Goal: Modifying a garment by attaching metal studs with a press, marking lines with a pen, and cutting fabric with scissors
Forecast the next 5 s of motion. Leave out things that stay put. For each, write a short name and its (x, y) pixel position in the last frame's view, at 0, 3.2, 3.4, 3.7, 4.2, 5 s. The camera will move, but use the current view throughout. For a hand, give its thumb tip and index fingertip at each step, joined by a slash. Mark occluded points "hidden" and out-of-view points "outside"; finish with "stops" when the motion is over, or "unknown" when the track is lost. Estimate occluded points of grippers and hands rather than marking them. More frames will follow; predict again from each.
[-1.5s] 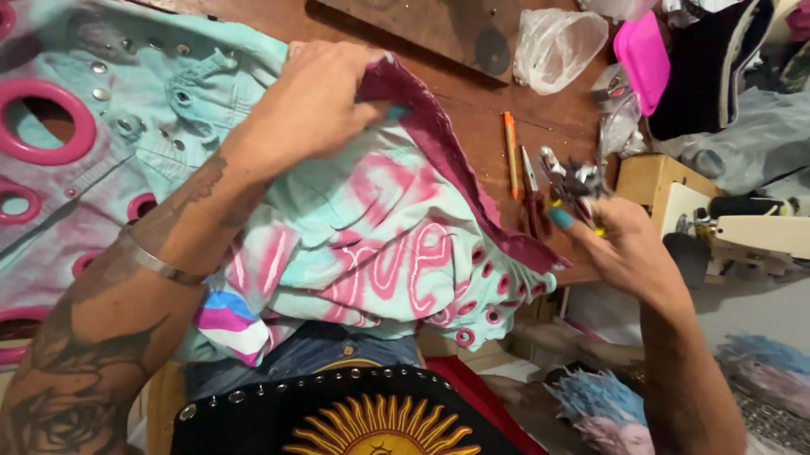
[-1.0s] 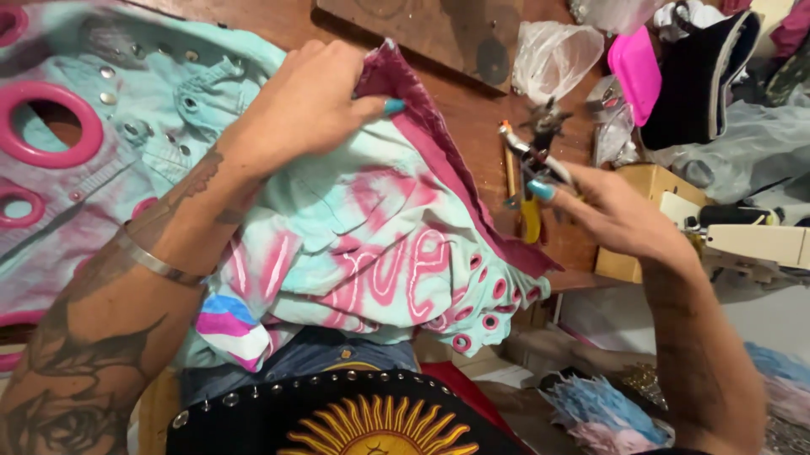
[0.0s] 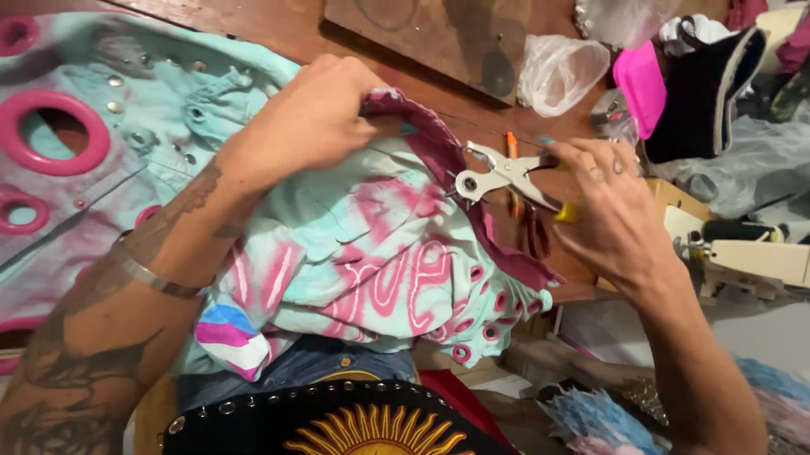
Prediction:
mint and pink denim jacket with grommets: (278, 215) hidden (588, 203) (401, 220) (349, 209) (386, 213)
yellow-handled rotary hole punch pliers: (513, 177) (553, 421) (544, 415) (501, 405) (476, 309) (669, 307)
right hand: (549, 216)/(556, 145) outside/(495, 378) outside/(485, 381) outside/(444, 382) (463, 349)/(431, 252) (578, 325)/(606, 242)

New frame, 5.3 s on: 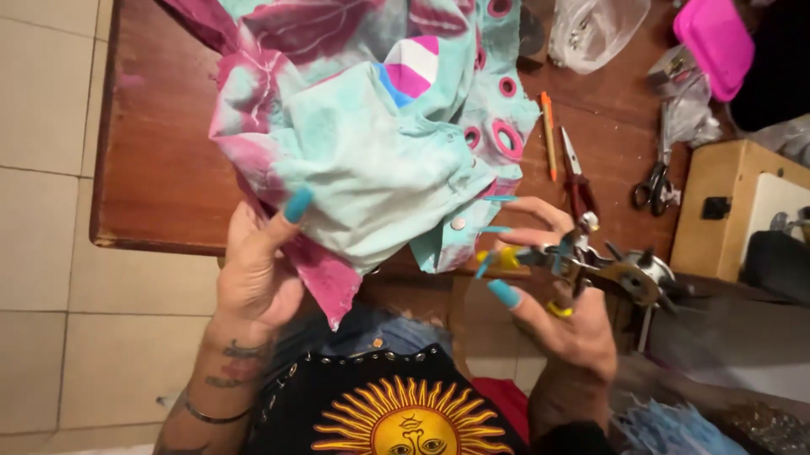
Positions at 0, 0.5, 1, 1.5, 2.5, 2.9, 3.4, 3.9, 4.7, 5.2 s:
mint and pink denim jacket with grommets: (373, 133) (368, 136) (393, 103) (397, 120) (380, 161) (373, 147) (414, 154) (402, 159) (383, 178) (395, 183)
yellow-handled rotary hole punch pliers: (576, 263) (507, 173) (483, 188) (595, 178) (443, 151) (598, 208) (630, 213) (612, 212) stops
black-handled scissors: (658, 174) (658, 174) (658, 174) (658, 174) (658, 174) (658, 174) (658, 174) (656, 188) (667, 178) (558, 370)
left hand: (307, 202)/(295, 154) (300, 216)/(300, 184) (313, 140)/(368, 93) (288, 213)/(294, 178) (254, 209)/(261, 190) (275, 225)/(265, 205) (323, 281)/(310, 284) (328, 309)/(308, 293) (335, 307)/(335, 292) (329, 304)/(341, 303)
right hand: (497, 284)/(498, 234) (466, 212)/(459, 182) (461, 205)/(510, 179) (612, 159)/(626, 141) (421, 182)/(411, 159) (576, 242)/(575, 195) (617, 220)/(660, 212) (639, 196)/(675, 196) (677, 187)/(692, 211) (550, 404)/(539, 341)

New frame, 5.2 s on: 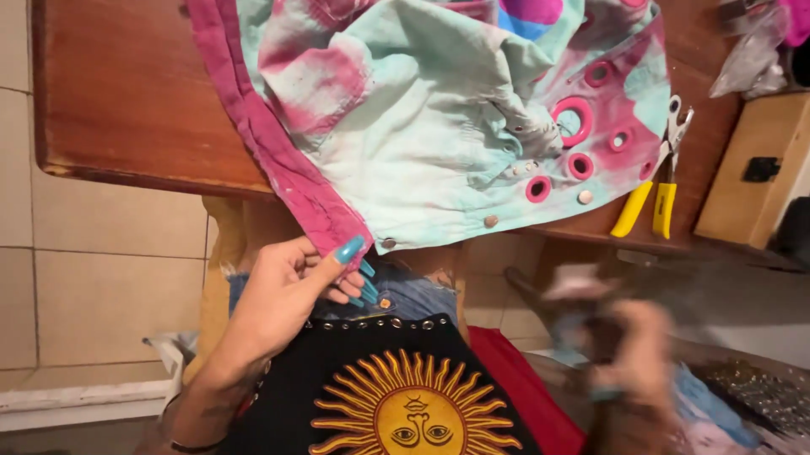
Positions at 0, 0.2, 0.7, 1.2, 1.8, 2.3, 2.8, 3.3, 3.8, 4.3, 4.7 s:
mint and pink denim jacket with grommets: (437, 114) (442, 120) (450, 120) (447, 117) (442, 111) (441, 111) (432, 94) (422, 90) (426, 86) (433, 81) (413, 74)
black-handled scissors: (595, 335) (435, 311) (416, 299) (414, 287) (409, 280) (407, 271) (400, 265) (392, 254) (399, 268) (388, 255) (360, 255)
left hand: (353, 256)/(363, 255) (350, 252)/(363, 257) (363, 254)/(376, 256) (359, 254)/(370, 260) (355, 255)/(368, 266) (352, 258)/(369, 266) (349, 268)/(366, 281) (340, 275)/(360, 290) (344, 284)/(362, 292) (274, 101)/(267, 121) (186, 134)/(200, 152)
right hand: (601, 375)/(582, 306) (452, 382)/(454, 345) (417, 354)/(425, 324) (410, 338)/(414, 312) (398, 336)/(409, 301) (396, 330)/(427, 307) (389, 331)/(408, 298) (371, 318)/(392, 286) (372, 318)/(401, 297) (372, 321)/(405, 302) (353, 321)/(371, 292)

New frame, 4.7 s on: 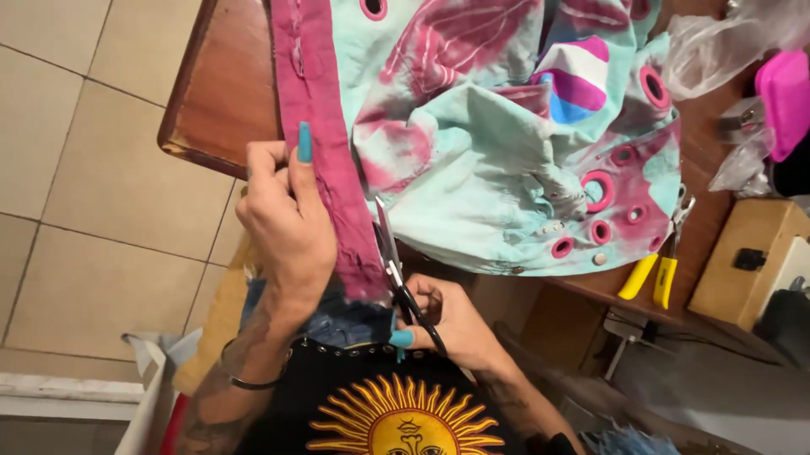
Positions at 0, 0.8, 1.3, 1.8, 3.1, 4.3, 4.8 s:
black-handled scissors: (396, 278) (379, 261) (372, 268) (366, 261) (358, 259) (366, 260) (354, 260)
left hand: (297, 147)/(301, 164) (291, 155)/(296, 159) (283, 168)/(289, 168) (284, 183)/(288, 182) (334, 196)/(336, 213) (339, 208)/(342, 225) (315, 69)/(285, 102)
right hand: (391, 337)/(406, 313) (364, 325)/(380, 297) (365, 331)/(386, 310) (358, 330)/(375, 306) (335, 320)/(354, 294) (342, 314)/(376, 309) (337, 323)/(353, 308)

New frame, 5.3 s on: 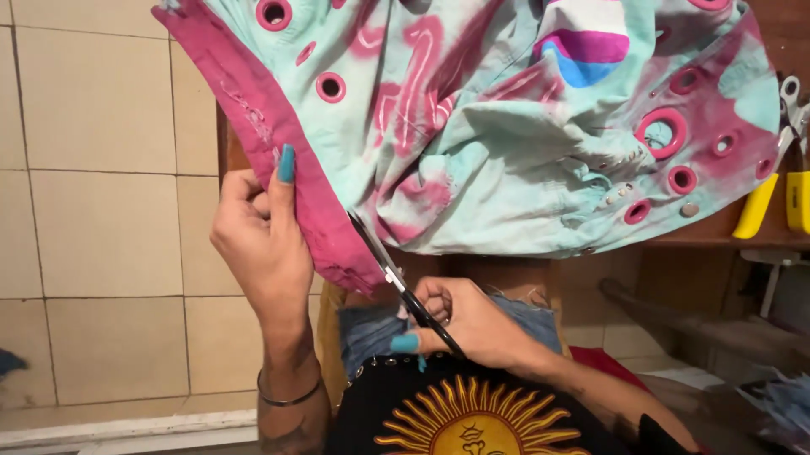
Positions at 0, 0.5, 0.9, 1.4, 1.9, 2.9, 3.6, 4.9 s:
mint and pink denim jacket with grommets: (494, 120) (477, 115) (474, 116) (477, 120) (475, 119) (464, 117) (458, 114) (428, 80)
black-handled scissors: (397, 281) (373, 256) (372, 252) (372, 256) (372, 259) (361, 256) (365, 267) (330, 213)
left hand: (287, 157)/(281, 202) (287, 175)/(278, 196) (291, 189)/(280, 199) (289, 195)/(281, 207) (286, 197)/(282, 210) (294, 237)/(293, 255) (300, 244)/(301, 270) (298, 254)/(299, 273)
right hand: (397, 343)/(415, 322) (362, 320)/(396, 297) (362, 319)/(390, 292) (360, 317)/(394, 297) (361, 315)/(392, 299) (349, 315)/(375, 289) (340, 310)/(377, 296) (319, 269)/(366, 256)

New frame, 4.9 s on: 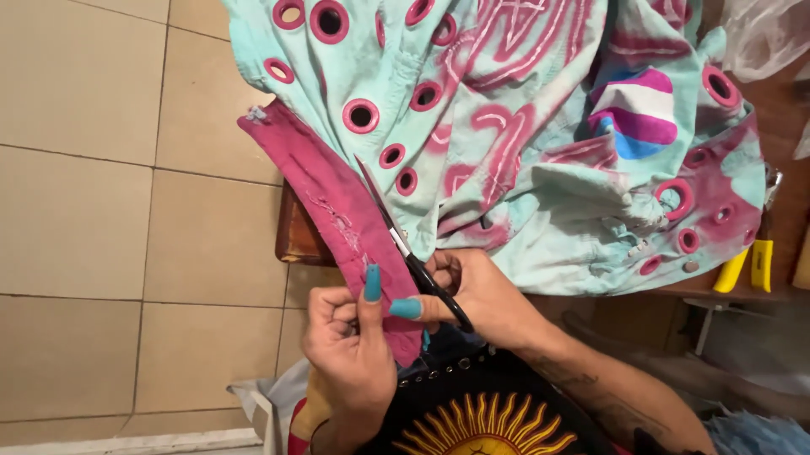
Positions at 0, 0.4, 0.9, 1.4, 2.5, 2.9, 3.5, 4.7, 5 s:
mint and pink denim jacket with grommets: (519, 139) (512, 139) (501, 138) (484, 115) (451, 73) (444, 76) (440, 65) (451, 64) (454, 57)
black-handled scissors: (406, 250) (405, 250) (407, 247) (412, 247) (398, 221) (388, 221) (378, 210) (373, 205) (363, 198)
left hand: (369, 287)/(365, 305) (372, 289)/(366, 305) (370, 291)/(366, 305) (313, 200)/(310, 209) (301, 182)/(320, 199) (294, 187)/(312, 188) (292, 185)/(312, 192) (294, 195)/(312, 205) (297, 198)/(316, 215)
right hand: (395, 306)/(437, 294) (395, 305)/(438, 291) (395, 306)/(459, 287) (403, 305)/(466, 282) (397, 280)/(441, 250) (392, 279)/(414, 254) (381, 269)/(422, 236) (371, 270)/(414, 240) (364, 263)/(413, 229)

